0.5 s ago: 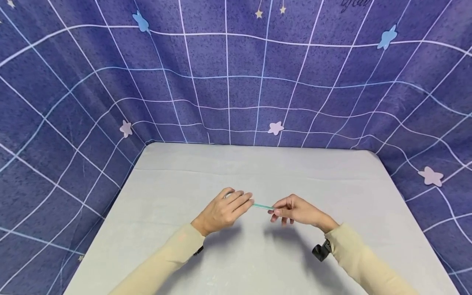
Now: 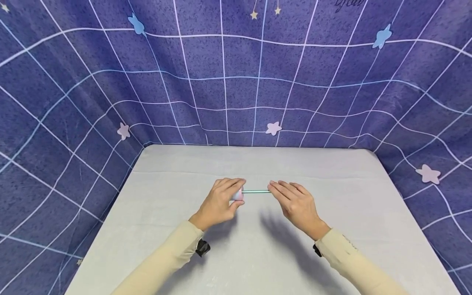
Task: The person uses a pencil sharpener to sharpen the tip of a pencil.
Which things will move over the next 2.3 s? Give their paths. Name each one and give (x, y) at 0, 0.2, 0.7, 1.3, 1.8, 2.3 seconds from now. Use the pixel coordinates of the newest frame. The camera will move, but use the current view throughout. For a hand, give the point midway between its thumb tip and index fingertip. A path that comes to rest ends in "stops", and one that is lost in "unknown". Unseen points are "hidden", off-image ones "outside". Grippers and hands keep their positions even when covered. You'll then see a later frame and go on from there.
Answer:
pink and blue pencil sharpener: (237, 194) (238, 196) (236, 196) (229, 195) (230, 189) (224, 189)
teal pencil: (264, 192) (264, 194) (268, 200) (270, 201) (278, 195) (292, 198)
left hand: (241, 192) (242, 195) (239, 193) (234, 193) (229, 190) (223, 188)
right hand: (268, 189) (268, 190) (265, 203) (273, 207) (280, 201) (286, 202)

